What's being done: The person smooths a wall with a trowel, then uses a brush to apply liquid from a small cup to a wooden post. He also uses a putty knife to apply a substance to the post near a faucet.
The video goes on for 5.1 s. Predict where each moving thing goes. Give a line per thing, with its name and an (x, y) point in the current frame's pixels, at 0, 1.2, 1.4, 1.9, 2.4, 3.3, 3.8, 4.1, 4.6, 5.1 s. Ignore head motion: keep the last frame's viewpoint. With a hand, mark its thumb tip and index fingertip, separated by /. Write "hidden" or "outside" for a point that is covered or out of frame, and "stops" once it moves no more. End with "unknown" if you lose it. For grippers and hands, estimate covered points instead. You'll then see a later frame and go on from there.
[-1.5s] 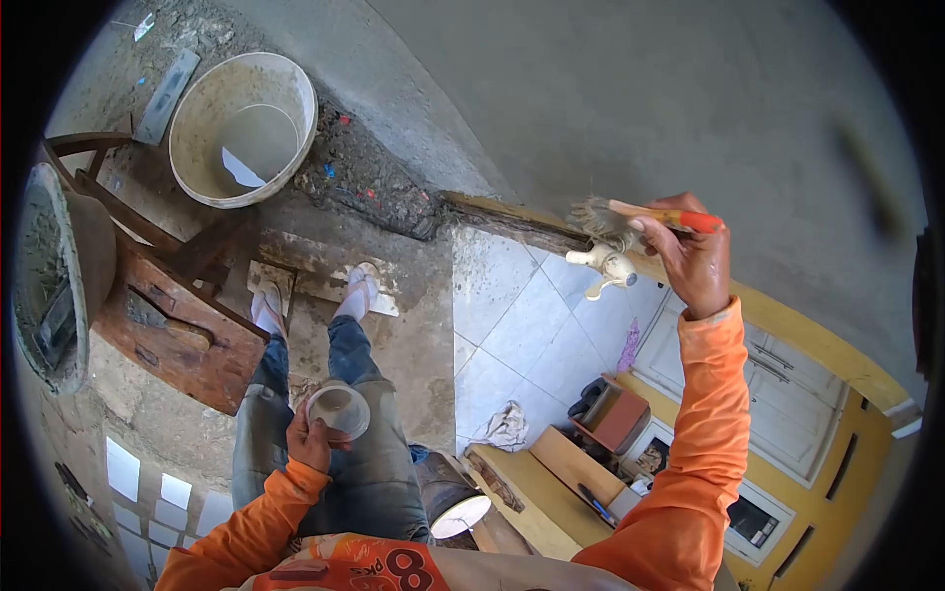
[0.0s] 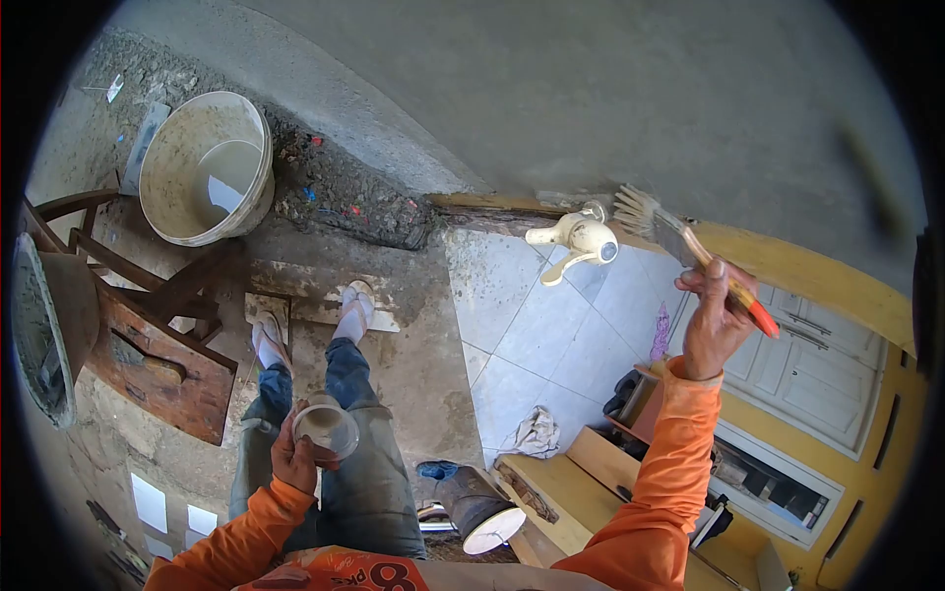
paintbrush with orange-tipped handle: (691, 248) (547, 247) (551, 181) (520, 162) (523, 169) (453, 237) (505, 250) (526, 246) (495, 270) (538, 293)
small clear plastic cup: (325, 433) (323, 443) (295, 441) (291, 443) (293, 443) (286, 421) (314, 367) (321, 299) (311, 269) (312, 270)
left hand: (303, 431)/(304, 402) (302, 442)/(302, 409) (276, 441)/(278, 412) (272, 445)/(273, 415) (273, 443)/(274, 418) (268, 424)/(269, 400) (300, 373)/(298, 354) (311, 304)/(312, 286) (302, 273)/(303, 257) (301, 270)/(303, 256)
right hand: (713, 259)/(714, 257) (475, 248)/(506, 219) (464, 153)/(512, 117) (473, 149)/(486, 129) (475, 154)/(490, 135) (423, 238)/(428, 221) (476, 274)/(465, 257) (503, 252)/(496, 243) (488, 259)/(490, 259) (535, 295)/(544, 289)

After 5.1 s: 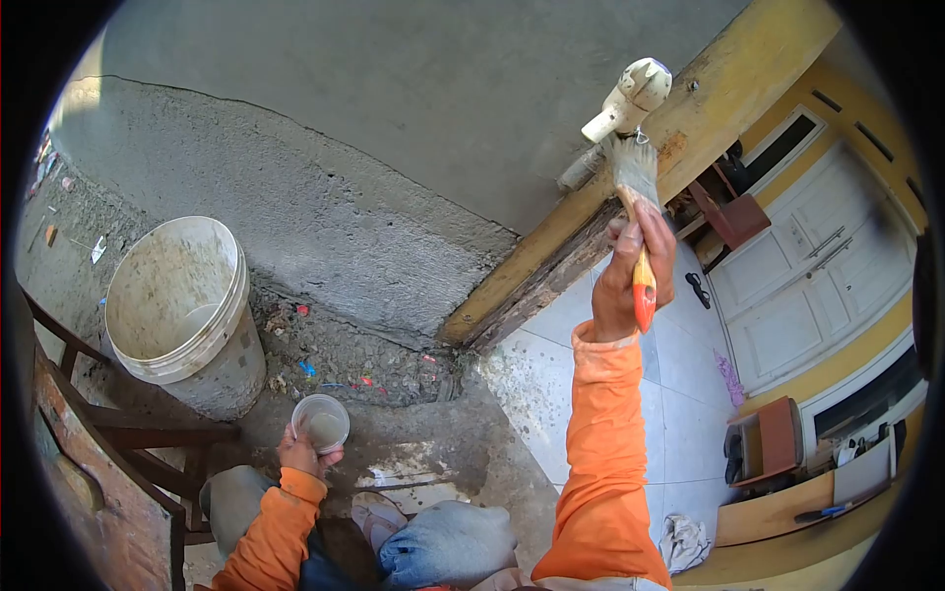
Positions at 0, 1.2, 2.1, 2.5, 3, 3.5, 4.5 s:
paintbrush with orange-tipped handle: (638, 222) (575, 215) (373, 385) (303, 426) (293, 431) (284, 436) hidden
small clear plastic cup: (320, 424) (317, 429) (324, 426) (320, 443) (301, 445) (282, 447) (220, 455)
putty knife with wooden handle: (68, 470) (68, 470) (68, 470) (68, 470) (68, 470) (163, 252) hidden
left hand: (305, 423)/(305, 407) (301, 432)/(303, 411) (305, 429)/(302, 410) (233, 471)/(232, 459) (199, 493)/(197, 479) (168, 513)/(165, 498) (191, 512)/(186, 497)
right hand: (637, 229)/(641, 207) (553, 210)/(565, 185) (387, 355)/(381, 361) (285, 419)/(290, 423) unknown

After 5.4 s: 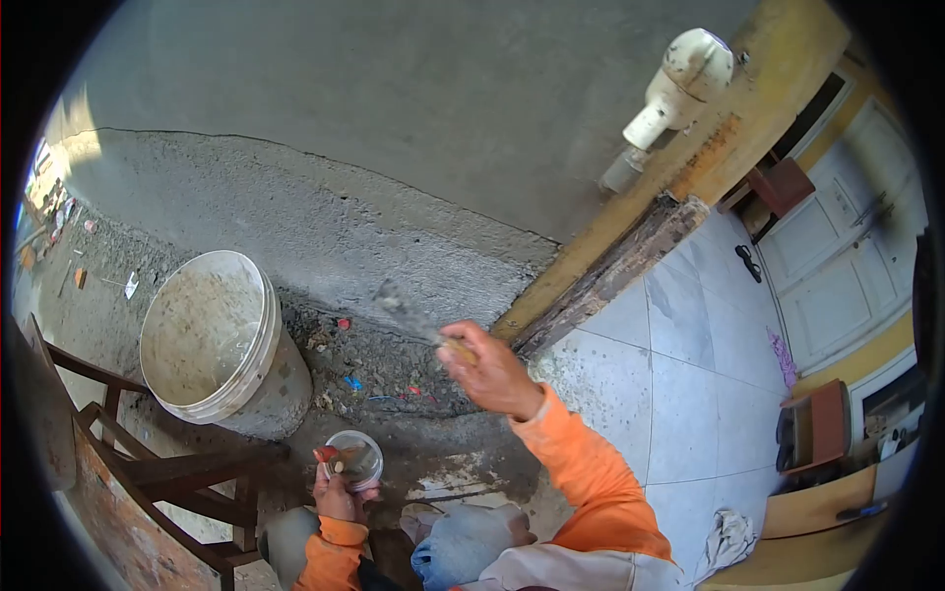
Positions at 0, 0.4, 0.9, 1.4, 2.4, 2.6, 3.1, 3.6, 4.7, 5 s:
paintbrush with orange-tipped handle: (335, 464) (351, 448) (344, 448) (336, 444) (330, 443) (324, 445) (338, 441) stops
small clear plastic cup: (351, 461) (365, 450) (358, 449) (350, 448) (343, 446) (336, 448) (351, 445) stops
putty knife with wooden handle: (431, 334) (665, 224) (665, 230) (682, 229) (669, 214) (673, 221) (680, 221) (693, 209) (694, 200) (677, 216)
left hand: (340, 463)/(338, 445) (350, 451)/(352, 433) (344, 450)/(342, 433) (335, 453)/(333, 431) (329, 455)/(327, 431) (323, 457)/(321, 432) (335, 451)/(335, 429) stops
right hand: (442, 346)/(443, 337) (675, 251)/(679, 214) (684, 241)/(686, 202) (697, 244)/(694, 205) (675, 236)/(687, 195) (681, 241)/(693, 200) (689, 241)/(697, 200) (697, 233)/(701, 196) (703, 210)/(706, 184) (682, 233)/(691, 202)

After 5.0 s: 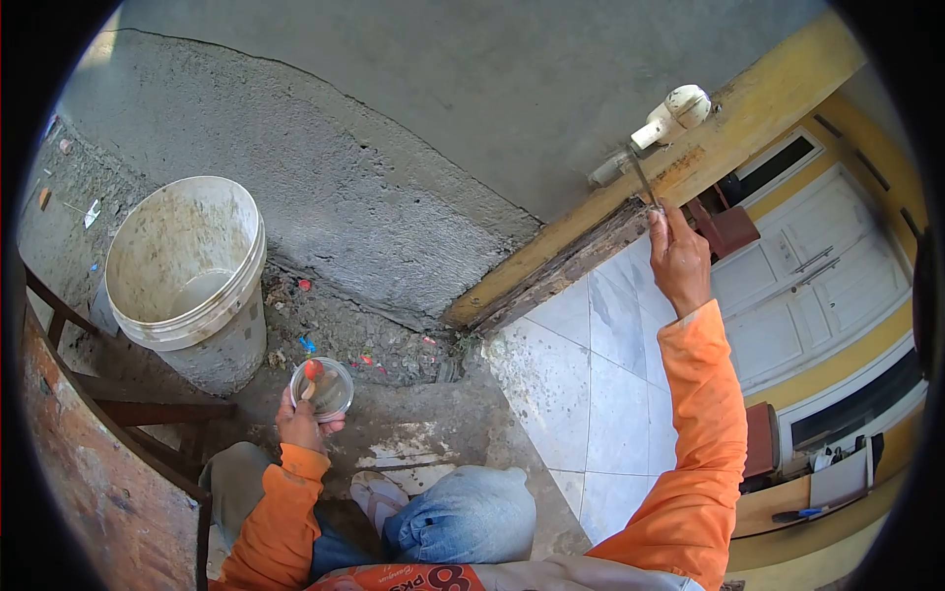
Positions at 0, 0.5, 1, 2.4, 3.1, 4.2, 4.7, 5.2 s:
paintbrush with orange-tipped handle: (310, 387) (310, 388) (313, 387) (310, 387) (306, 385) (308, 384) (320, 382) (319, 367)
putty knife with wooden handle: (653, 201) (655, 207) (668, 209) (653, 198) (657, 198) (652, 210) (467, 364) (645, 260)
left hand: (305, 394)/(305, 370) (308, 397)/(306, 371) (311, 389)/(310, 370) (308, 396)/(306, 369) (303, 394)/(301, 368) (305, 393)/(304, 367) (320, 397)/(320, 372) (328, 387)/(329, 359)
right hand: (655, 213)/(662, 195) (656, 218)/(664, 192) (661, 219)/(674, 196) (662, 196)/(664, 204) (665, 199)/(665, 198) (666, 206)/(653, 231) (468, 373)/(469, 363) (637, 273)/(628, 262)

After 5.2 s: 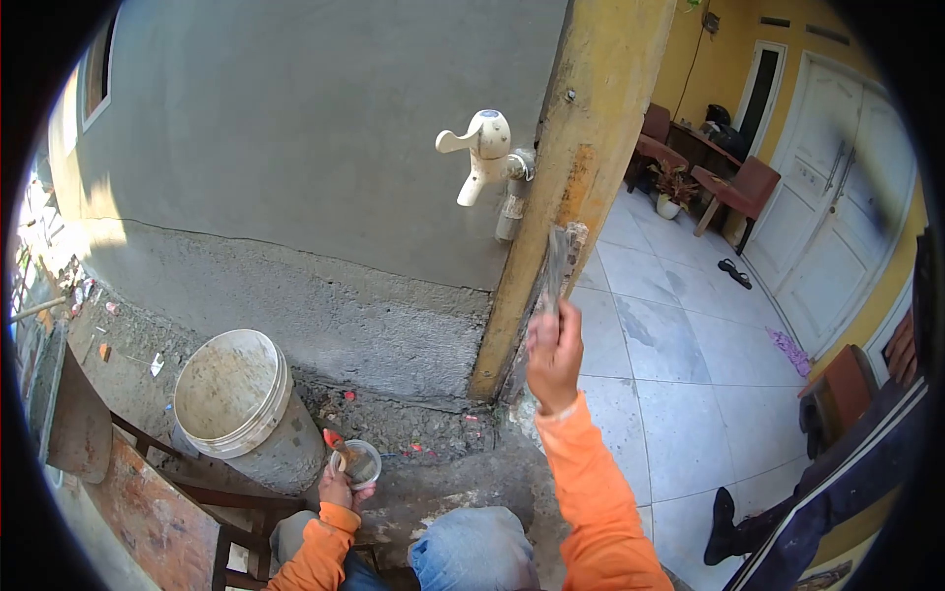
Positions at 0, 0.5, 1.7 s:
paintbrush with orange-tipped handle: (338, 457) (351, 472) (293, 475)
small clear plastic cup: (354, 465) (366, 481) (318, 476)
putty knife with wooden handle: (551, 295) (509, 219) (551, 142)
left hand: (346, 471)/(347, 450) (354, 484)/(357, 464) (272, 459)/(300, 461)
right hand: (540, 315)/(538, 304) (493, 227)/(500, 215) (563, 134)/(564, 153)

